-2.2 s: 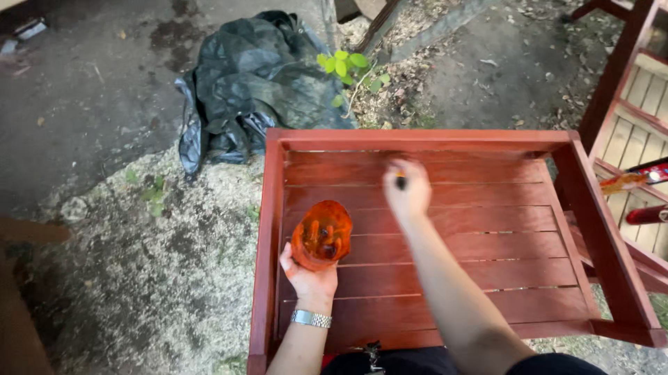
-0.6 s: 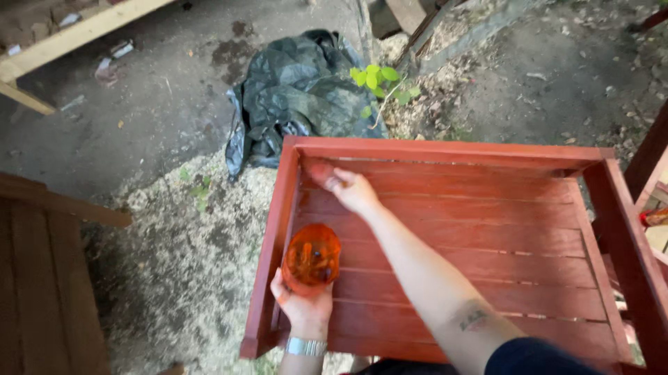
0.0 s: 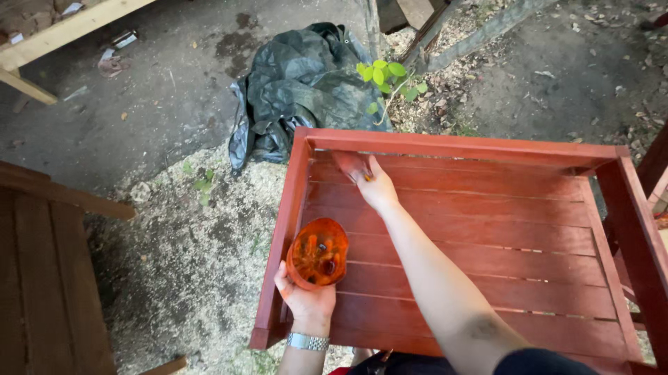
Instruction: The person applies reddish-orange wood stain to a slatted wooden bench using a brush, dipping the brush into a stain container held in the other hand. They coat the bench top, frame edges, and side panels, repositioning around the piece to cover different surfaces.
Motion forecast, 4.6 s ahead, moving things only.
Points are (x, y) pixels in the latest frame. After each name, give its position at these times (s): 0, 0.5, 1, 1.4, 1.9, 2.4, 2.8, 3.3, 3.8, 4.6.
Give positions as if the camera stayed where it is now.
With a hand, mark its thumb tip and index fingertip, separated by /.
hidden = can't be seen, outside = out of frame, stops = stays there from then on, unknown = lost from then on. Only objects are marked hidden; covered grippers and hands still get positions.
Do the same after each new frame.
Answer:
orange-stained plastic container: (317, 253) (323, 251) (323, 255) (336, 261) (350, 260) (349, 253) (353, 249) (344, 243) (346, 263) (345, 282)
paintbrush with yellow and black handle: (358, 171) (352, 165) (366, 178) (369, 177) (347, 173) (343, 164) (401, 171) (380, 159) (373, 178) (425, 180)
left hand: (280, 264)/(298, 239) (285, 262)/(305, 237) (286, 263)/(304, 239) (298, 262)/(319, 240) (310, 258)/(331, 236) (310, 252)/(331, 231) (316, 247)/(338, 228) (306, 243)/(328, 223) (306, 260)/(329, 241) (304, 288)/(327, 263)
right hand: (352, 168)/(361, 152) (343, 169)/(351, 157) (376, 188)/(378, 181) (382, 196)/(375, 178) (356, 184)/(351, 165) (346, 178)/(348, 164) (403, 178)/(398, 172) (377, 164)/(376, 155) (368, 169)/(367, 165) (419, 183)/(426, 177)

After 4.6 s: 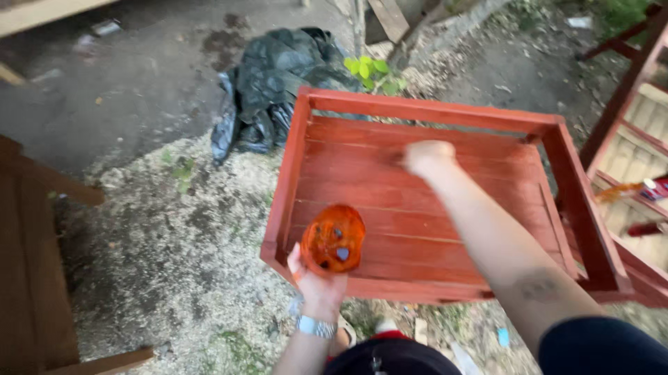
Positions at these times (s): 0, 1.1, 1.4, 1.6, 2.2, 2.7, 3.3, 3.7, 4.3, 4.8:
orange-stained plastic container: (333, 241) (305, 237) (296, 239) (309, 239) (292, 223) (367, 227) (411, 231) (399, 239) (354, 203) (316, 193)
paintbrush with yellow and black handle: (404, 159) (387, 208) (365, 230) (529, 257) (375, 264) (502, 286) (464, 266) (436, 257) (478, 216) (365, 195)
left hand: (295, 245)/(316, 224) (271, 240)/(291, 220) (264, 242)/(286, 221) (278, 238)/(298, 221) (260, 222)/(283, 201) (338, 210)/(358, 202) (386, 213)/(397, 190) (383, 220)/(395, 202) (323, 196)/(337, 187) (278, 194)/(299, 175)
right hand: (399, 161)/(404, 158) (394, 223)/(398, 219) (387, 249)/(379, 230) (525, 276)/(525, 258) (377, 274)/(389, 267) (542, 307)/(558, 306) (464, 288)/(484, 290) (435, 261)/(440, 252) (514, 206)/(502, 213) (363, 185)/(360, 188)

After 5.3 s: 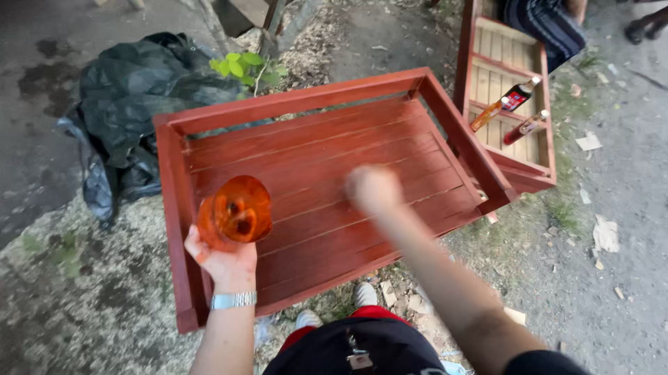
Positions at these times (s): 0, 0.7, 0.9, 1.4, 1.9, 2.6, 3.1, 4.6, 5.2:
orange-stained plastic container: (235, 213) (270, 203) (268, 199) (266, 190) (269, 186) (271, 183) (263, 186) (277, 181) (272, 174)
paintbrush with yellow and black handle: (357, 185) (345, 212) (342, 214) (335, 219) (334, 219) (333, 216) (337, 209) (341, 219) (341, 217)
left hand: (192, 229)/(206, 200) (236, 204)/(231, 167) (237, 198)/(230, 161) (237, 187)/(228, 149) (249, 183)/(236, 145) (255, 178)/(243, 139) (228, 180)/(220, 147) (262, 181)/(253, 140) (251, 170)/(238, 136)
right hand: (362, 186)/(364, 191) (389, 197)/(375, 206) (386, 200)/(373, 209) (374, 207)/(364, 215) (372, 208)/(364, 216) (371, 207)/(363, 215) (377, 202)/(369, 209) (385, 205)/(372, 214) (386, 202)/(374, 211)

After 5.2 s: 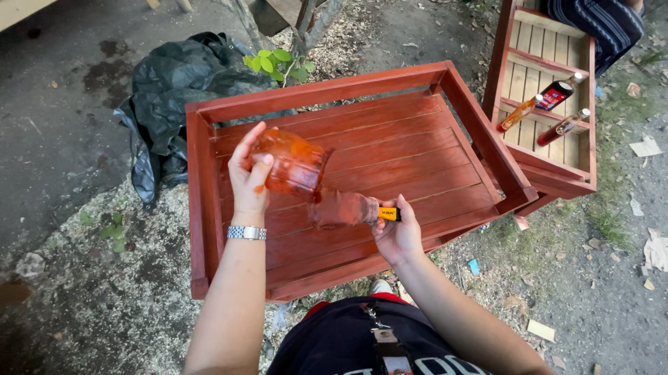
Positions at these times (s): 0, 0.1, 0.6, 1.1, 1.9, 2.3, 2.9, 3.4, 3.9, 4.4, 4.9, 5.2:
orange-stained plastic container: (290, 164) (289, 164) (249, 184) (194, 201) (236, 180) (236, 181) (248, 184) (250, 180) (264, 173) (239, 189) (225, 188) (211, 194)
paintbrush with yellow and black handle: (357, 210) (358, 211) (435, 169) (261, 198) (387, 175) (340, 193) (380, 154) (419, 133) (358, 156) (346, 163) (413, 155) (363, 175)
left hand: (271, 158)/(261, 127) (269, 156)/(258, 128) (209, 196)/(228, 171) (143, 224)/(163, 185) (190, 194)/(208, 166) (191, 194)/(209, 164) (210, 196)/(226, 170) (213, 192)/(227, 165) (228, 183)/(242, 159) (200, 204)/(213, 176) (183, 204)/(197, 174) (165, 212)/(185, 179)
right hand: (403, 198)/(390, 206) (405, 199)/(391, 208) (459, 159)/(455, 163) (258, 200)/(257, 196) (391, 163)/(388, 165) (341, 200)/(338, 195) (387, 153)/(385, 153) (414, 121)/(418, 132) (353, 143)/(355, 152) (347, 164)/(345, 163) (411, 143)/(412, 149) (366, 177)/(364, 177)

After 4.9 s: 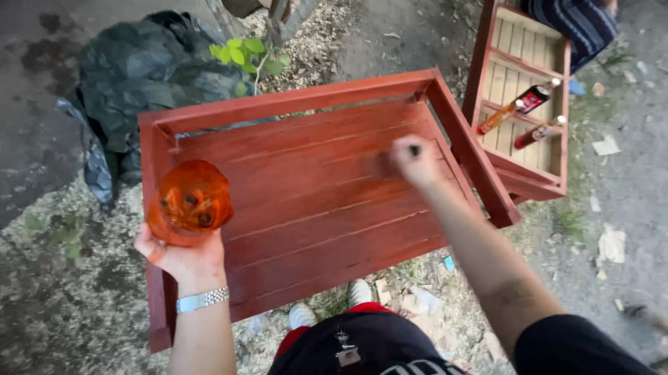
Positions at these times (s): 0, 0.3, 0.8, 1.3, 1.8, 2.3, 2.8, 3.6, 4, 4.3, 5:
orange-stained plastic container: (190, 203) (174, 212) (134, 210) (109, 226) (129, 224) (119, 226) (125, 224) (179, 206) (200, 202) (286, 196) (301, 249)
paintbrush with yellow and black handle: (395, 159) (343, 181) (349, 169) (234, 169) (337, 139) (311, 150) (233, 194) (254, 247) (363, 217) (449, 208) (427, 235)
left hand: (140, 226)/(157, 189) (118, 238)/(142, 196) (73, 238)/(98, 195) (45, 255)/(78, 209) (67, 250)/(96, 208) (58, 257)/(86, 213) (63, 251)/(92, 210) (123, 222)/(150, 185) (153, 219)/(176, 180) (248, 206)/(265, 180) (271, 261)/(279, 233)
right hand: (393, 147)/(393, 153) (346, 183)/(344, 182) (335, 158)/(338, 163) (232, 162)/(235, 170) (327, 140)/(331, 142) (309, 128)/(311, 132) (231, 192)/(235, 190) (263, 250)/(262, 243) (355, 206)/(354, 207) (440, 203)/(442, 207) (429, 250)/(428, 239)

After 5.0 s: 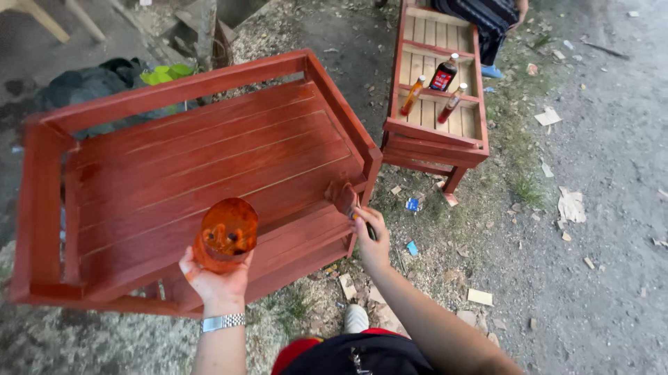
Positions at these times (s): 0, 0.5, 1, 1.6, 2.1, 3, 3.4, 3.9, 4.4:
orange-stained plastic container: (225, 235) (268, 235) (265, 259) (284, 253) (295, 249) (302, 201) (296, 183) (292, 161) (287, 184)
paintbrush with yellow and black handle: (352, 207) (351, 206) (380, 224) (390, 190) (373, 182) (361, 141) (335, 91) (342, 116) (321, 101)
left hand: (189, 246)/(204, 224) (231, 237)/(251, 220) (228, 266)/(247, 246) (253, 266)/(267, 244) (266, 264)/(274, 243) (271, 211)/(282, 193) (263, 188)/(275, 172) (263, 171)/(273, 154) (265, 205)/(265, 186)
right hand: (355, 222)/(353, 211) (352, 223)/(352, 223) (379, 235)/(380, 238) (389, 213)/(386, 211) (377, 204)/(374, 205) (378, 153)/(370, 143) (351, 99)/(342, 96) (352, 117)/(349, 115) (331, 106)/(329, 102)

